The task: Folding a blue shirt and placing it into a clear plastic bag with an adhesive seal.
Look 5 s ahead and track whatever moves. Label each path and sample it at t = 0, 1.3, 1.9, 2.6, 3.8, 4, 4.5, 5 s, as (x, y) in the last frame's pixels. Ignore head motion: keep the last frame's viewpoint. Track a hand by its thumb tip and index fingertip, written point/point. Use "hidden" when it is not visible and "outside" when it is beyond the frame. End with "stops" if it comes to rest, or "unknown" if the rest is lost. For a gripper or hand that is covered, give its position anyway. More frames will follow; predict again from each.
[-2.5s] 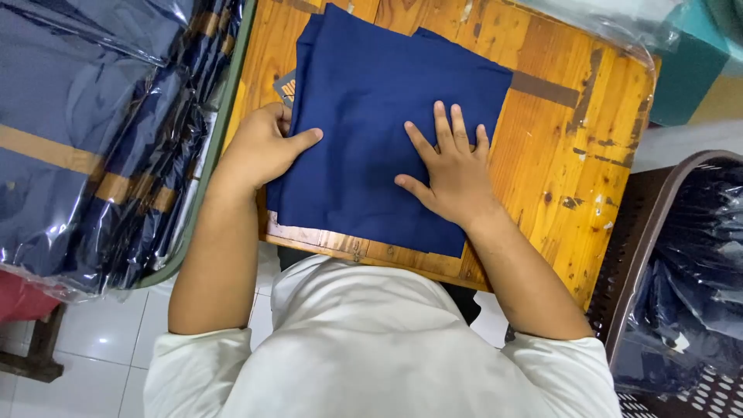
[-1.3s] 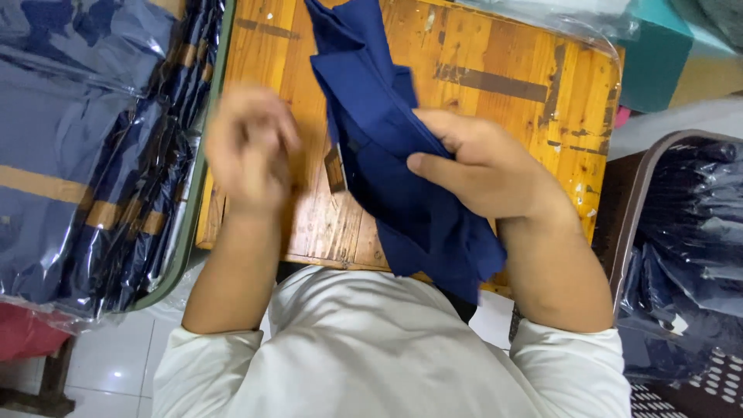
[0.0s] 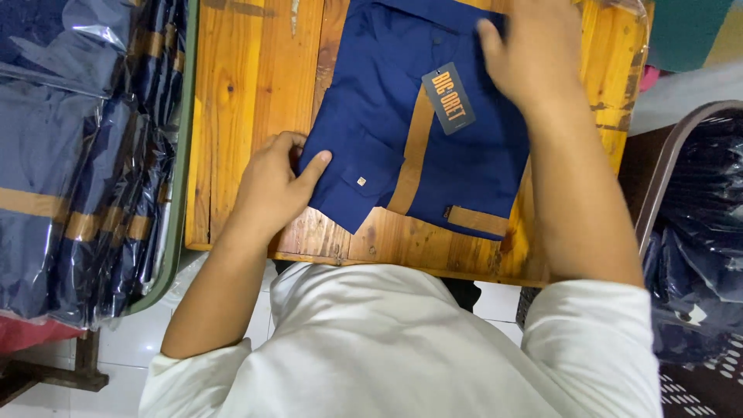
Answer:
blue shirt with brown trim and tag: (420, 122) (431, 121) (425, 118) (424, 115) (428, 113) (430, 108) (433, 118) (427, 119)
left hand: (325, 155)/(311, 150) (315, 145)/(310, 128) (329, 139)/(316, 121) (317, 210)/(298, 149) (341, 175)/(327, 120) (360, 187)/(347, 137) (413, 194)/(403, 119) (413, 179)/(411, 117)
right hand: (492, 31)/outside (382, 173)/(400, 154) (390, 122)/(395, 84) (317, 108)/(344, 111) (335, 148)/(340, 93) (351, 186)/(360, 129) (472, 169)/(498, 124) (440, 193)/(470, 147)

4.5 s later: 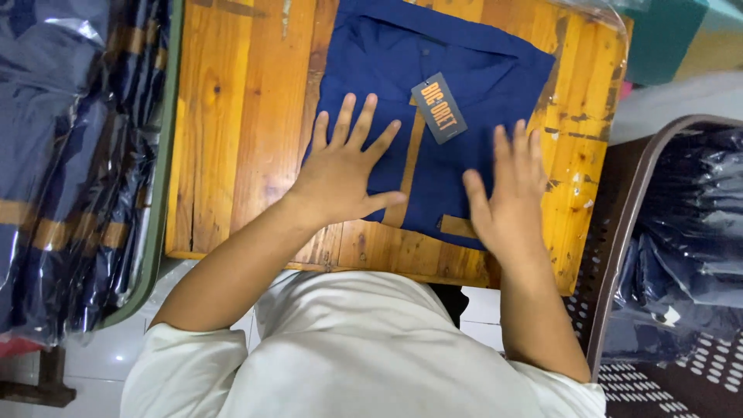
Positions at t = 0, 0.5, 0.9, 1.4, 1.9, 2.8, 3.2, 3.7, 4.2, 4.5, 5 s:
blue shirt with brown trim and tag: (427, 122) (419, 123) (420, 121) (421, 121) (419, 120) (414, 129) (416, 129) (412, 141) stops
left hand: (406, 198)/(397, 122) (406, 183)/(405, 120) (412, 206)/(414, 135) (412, 209)/(414, 137) (399, 231)/(408, 136) (409, 212)/(408, 132) (408, 212)/(409, 133) (407, 224)/(407, 148) (406, 225)/(408, 150) (420, 219)/(410, 141) (560, 100)/(565, 39)
right hand: (466, 174)/(491, 130) (432, 197)/(463, 151) (403, 212)/(438, 157) (397, 222)/(440, 156) (396, 227)/(439, 156) outside outside (552, 26)/(567, 30) outside (581, 14)/(590, 20) (578, 19)/(580, 27)

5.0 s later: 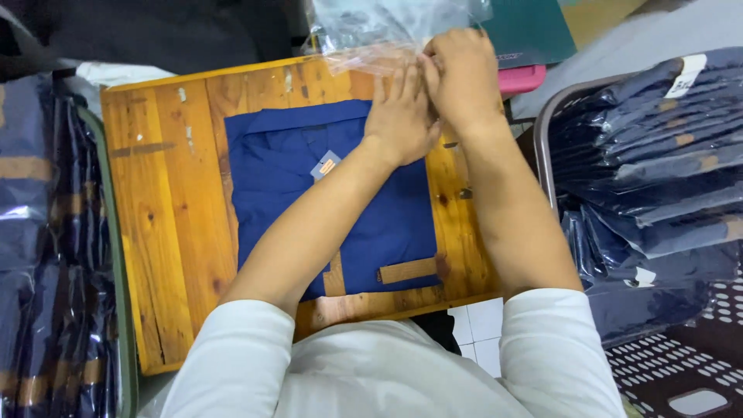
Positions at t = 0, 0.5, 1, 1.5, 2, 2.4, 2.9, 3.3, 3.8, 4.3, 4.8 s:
clear plastic bag: (377, 41) (389, 65) (404, 69) (414, 50) (385, 141) (352, 167) (328, 144) (332, 153) (340, 166) (342, 172) (345, 164)
pack of clear plastic bags: (397, 16) (398, 22) (398, 21) (402, 13) (422, 26) (399, 25) (380, 10) (365, 5) (380, 5) (381, 6) (395, 28)
left hand: (444, 120)/(427, 71) (425, 124)/(424, 94) (416, 114)/(419, 90) (373, 87)/(374, 92) (360, 235)/(363, 231) (328, 274)/(325, 274) (323, 266)/(324, 264) (320, 262)/(321, 263) (320, 263)/(323, 261) (318, 262)/(322, 261) (323, 267)/(338, 257)
right hand: (421, 57)/(428, 61) (392, 132)/(400, 132) (496, 83)/(502, 64) (464, 113)/(495, 78) (476, 124)/(486, 89) (456, 55)/(457, 28) outside outside (377, 3)/(372, 2) outside (418, 169)/(445, 140)

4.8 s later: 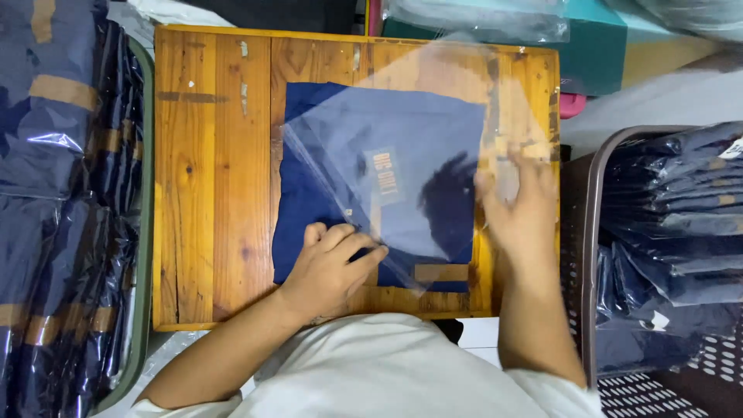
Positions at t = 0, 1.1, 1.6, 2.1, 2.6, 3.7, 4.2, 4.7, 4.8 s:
blue shirt with brown trim and tag: (378, 188) (378, 188) (378, 188) (378, 188) (378, 188) (376, 188) (375, 191) (369, 200) (371, 200)
clear plastic bag: (418, 157) (427, 164) (456, 173) (460, 142) (384, 78) (391, 66) (384, 63) (399, 62) (399, 60)
left hand: (375, 255)/(389, 248) (379, 231)/(387, 206) (357, 207)/(349, 151) (373, 140)/(377, 131) (302, 85)/(303, 80) (299, 88)/(310, 98) (288, 74)/(303, 81) (323, 78)/(339, 78) (328, 77)/(340, 78)
right hand: (479, 176)/(510, 152) (461, 218)/(478, 179) (491, 203)/(516, 169) (494, 179)/(511, 136) (482, 51)/(498, 14) (451, 124)/(476, 119) (435, 133)/(469, 106) (370, 154)/(427, 106) (364, 156)/(415, 115)

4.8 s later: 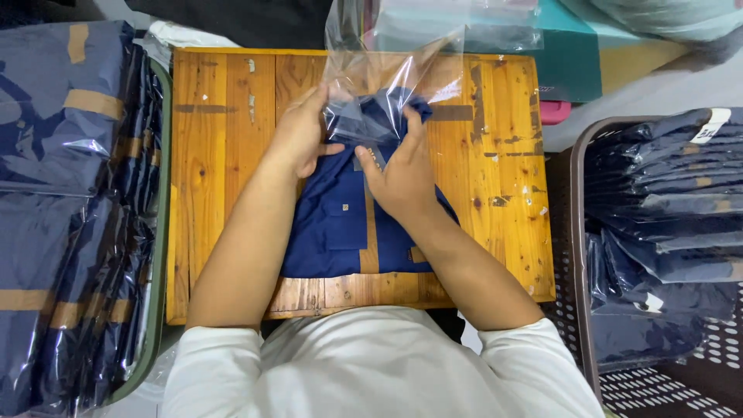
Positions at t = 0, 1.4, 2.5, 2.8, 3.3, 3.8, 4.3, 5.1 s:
blue shirt with brown trim and tag: (369, 192) (368, 186) (422, 211) (424, 213) (428, 207) (425, 199) (440, 197) (419, 187)
clear plastic bag: (389, 64) (393, 80) (399, 84) (411, 70) (419, 71) (419, 73) (411, 74) (423, 70)
left hand: (327, 80)/(338, 84) (294, 62)/(319, 62) (364, 161)/(345, 137) (379, 127)/(385, 109) (378, 114)/(390, 111) (368, 116)/(387, 99) (379, 140)/(385, 116) (389, 114)/(403, 100)
right hand: (361, 152)/(406, 112) (365, 138)/(379, 144) (446, 171)/(451, 164) (445, 177)/(451, 169) (450, 169)/(454, 157) (444, 155)/(451, 145) (461, 152)/(468, 144) (416, 125)/(427, 115)

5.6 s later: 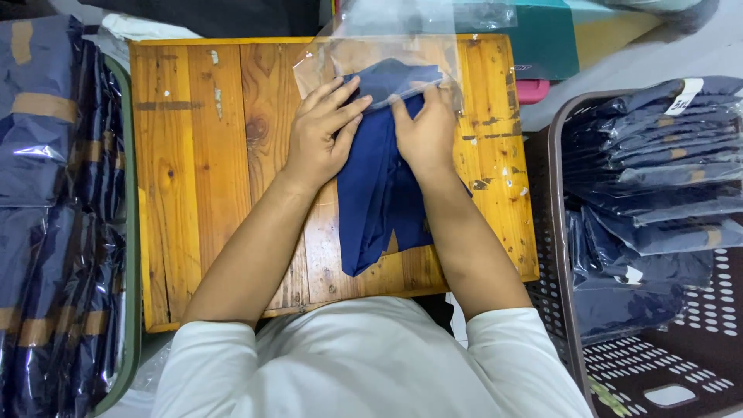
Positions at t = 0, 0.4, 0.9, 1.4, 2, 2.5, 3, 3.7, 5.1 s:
clear plastic bag: (383, 49) (389, 47) (395, 57) (392, 59) (389, 62) (388, 58) (382, 60) (380, 61) (376, 65)
left hand: (359, 112)/(370, 97) (356, 114)/(369, 101) (342, 109)/(351, 89) (360, 111)/(371, 105) (319, 80)/(319, 93) (311, 74)/(308, 65) (315, 83)/(306, 77) (331, 96)/(311, 89) (311, 84)/(303, 83)
right hand: (397, 95)/(411, 81) (437, 117)/(447, 83) (409, 146)/(426, 113) (342, 134)/(348, 90) (328, 139)/(324, 96) (326, 133)/(328, 90) (309, 147)/(313, 93) (305, 154)/(318, 98) (315, 176)/(310, 124)

